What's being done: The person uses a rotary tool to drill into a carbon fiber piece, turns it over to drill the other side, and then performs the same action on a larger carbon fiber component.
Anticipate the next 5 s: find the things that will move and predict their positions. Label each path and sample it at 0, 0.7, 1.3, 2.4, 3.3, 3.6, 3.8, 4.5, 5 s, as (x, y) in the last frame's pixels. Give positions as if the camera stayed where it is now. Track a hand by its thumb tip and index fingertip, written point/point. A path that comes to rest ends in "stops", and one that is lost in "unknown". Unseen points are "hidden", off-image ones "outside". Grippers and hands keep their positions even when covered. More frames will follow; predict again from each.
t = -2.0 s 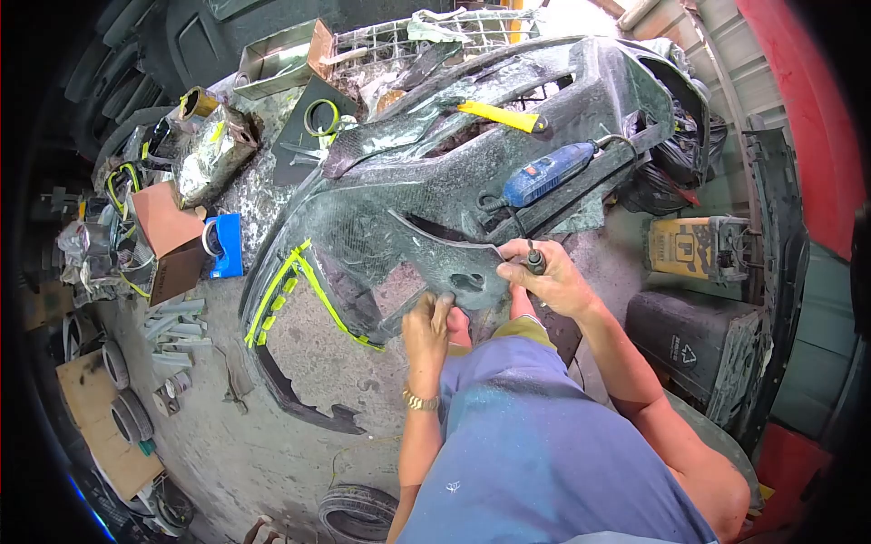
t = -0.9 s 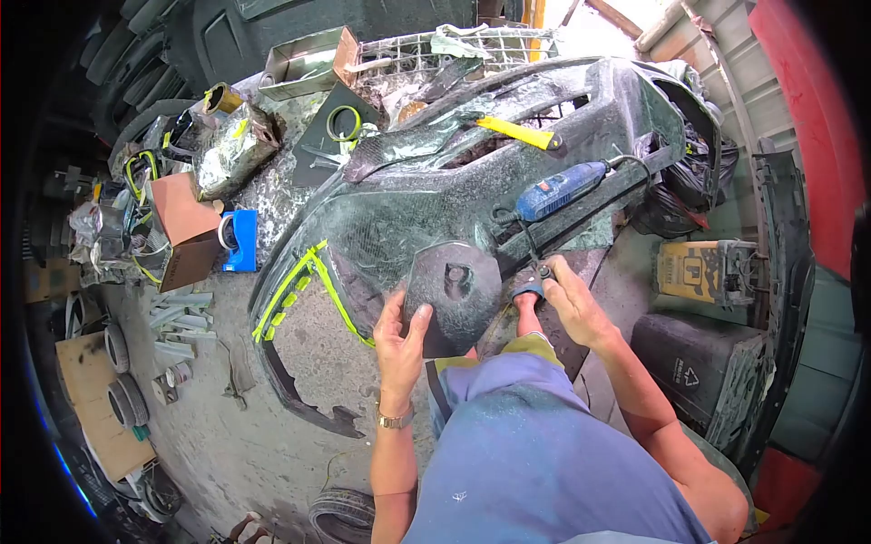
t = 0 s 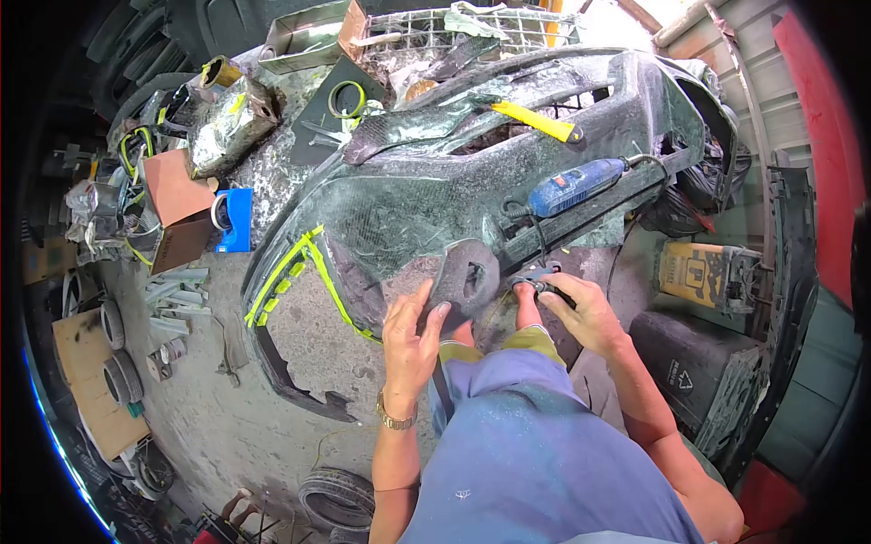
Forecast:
small curved carbon fiber piece with square hole: (460, 286) (464, 265) stops
rotary tool handpiece on flexible shaft: (551, 290) (544, 284) (536, 278) (534, 273) stops
left hand: (441, 306)/(427, 280) (441, 293)/(441, 268) stops
right hand: (543, 297)/(541, 279) (514, 283)/(526, 276) (502, 278)/(516, 271) stops

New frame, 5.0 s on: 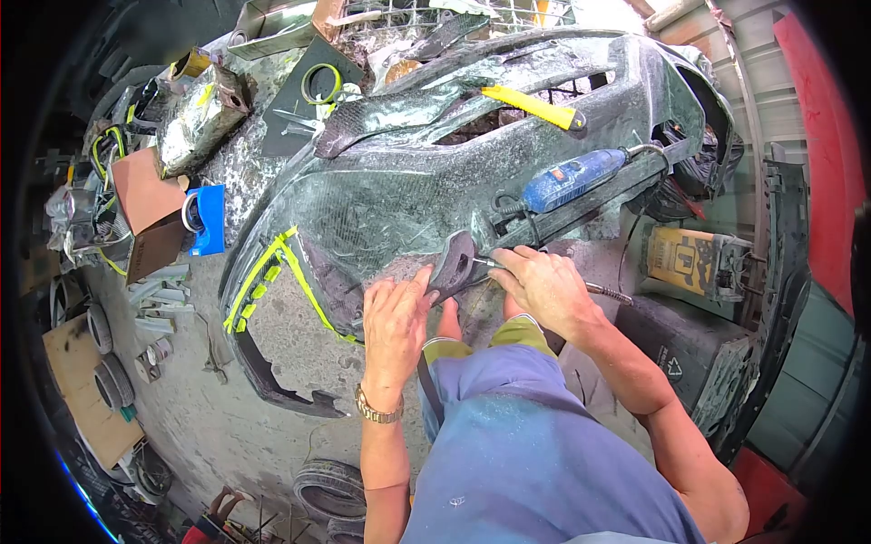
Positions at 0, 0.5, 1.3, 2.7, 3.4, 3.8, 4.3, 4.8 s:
rotary tool handpiece on flexible shaft: (531, 273) (531, 291) (522, 303) stops
right hand: (497, 277)/(507, 268) (497, 291)/(505, 278) (488, 306)/(490, 285) (491, 293)/(499, 284) (492, 295)/(501, 284) stops

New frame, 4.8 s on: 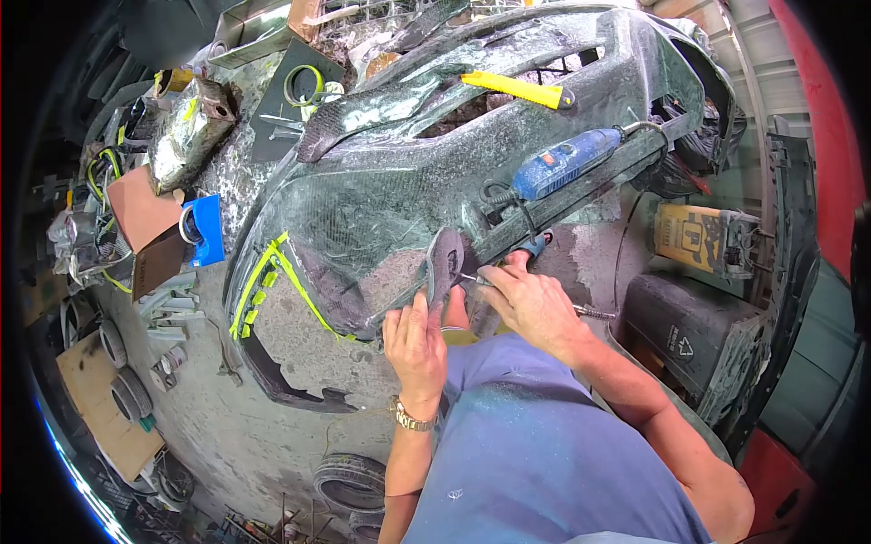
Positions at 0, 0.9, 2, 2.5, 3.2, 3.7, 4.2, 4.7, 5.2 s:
small curved carbon fiber piece with square hole: (444, 269) (443, 271) (444, 271) (445, 273) (435, 297) (426, 303) stops
rotary tool handpiece on flexible shaft: (517, 292) (514, 301) (520, 288) (514, 303) (534, 314) (535, 326) (523, 318) stops
left hand: (431, 310)/(421, 293) (432, 309)/(421, 295) (434, 310)/(423, 295) (435, 311)/(423, 297) (448, 330)/(429, 309) (451, 339)/(437, 328) stops
right hand: (486, 294)/(490, 279) (484, 301)/(485, 283) (490, 289)/(491, 268) (485, 302)/(487, 284) (514, 319)/(513, 299) (504, 333)/(513, 314) (490, 327)/(495, 302) (495, 332)/(497, 306) (488, 333)/(493, 308)

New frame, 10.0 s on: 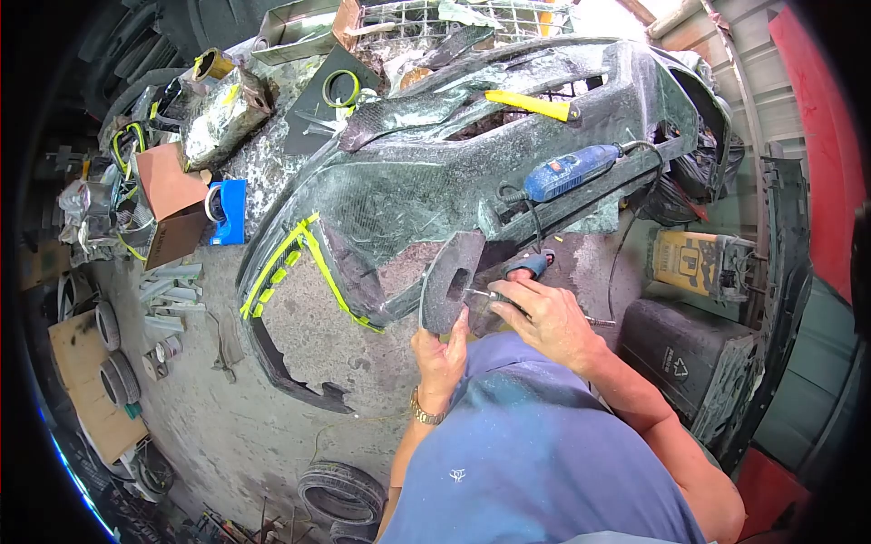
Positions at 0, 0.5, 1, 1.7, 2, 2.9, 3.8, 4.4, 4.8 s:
rotary tool handpiece on flexible shaft: (527, 305) (527, 304) (528, 300) (542, 275) (521, 242) (556, 275) (528, 324) stops
left hand: (463, 315)/(456, 305) (465, 315)/(456, 305) (464, 315)/(456, 305) (457, 311)/(427, 288) (462, 309)/(428, 279) (411, 293)/(419, 280) (423, 312)/(420, 296) stops
right hand: (499, 308)/(499, 290) (500, 310)/(500, 290) (499, 304)/(498, 284) (516, 277)/(515, 250) (491, 255)/(492, 233) (548, 283)/(540, 263) (499, 331)/(508, 315) stops

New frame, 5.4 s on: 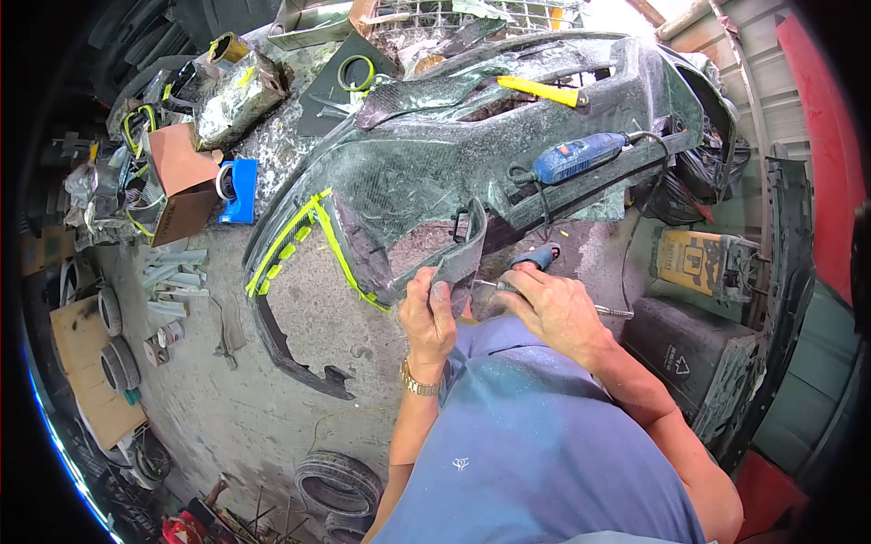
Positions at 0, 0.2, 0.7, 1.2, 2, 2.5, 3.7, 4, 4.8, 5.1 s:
rotary tool handpiece on flexible shaft: (536, 295) (533, 299) (531, 305) (532, 299) (534, 292) (534, 296) (531, 311) (530, 310) (526, 316) (532, 301)
right hand: (507, 301)/(513, 285) (503, 303)/(511, 293) (499, 312)/(504, 294) (502, 305)/(506, 295) (506, 299)/(510, 281) (503, 302)/(511, 286) (499, 317)/(503, 296) (499, 316)/(501, 295) (494, 321)/(498, 299) (500, 307)/(503, 291)

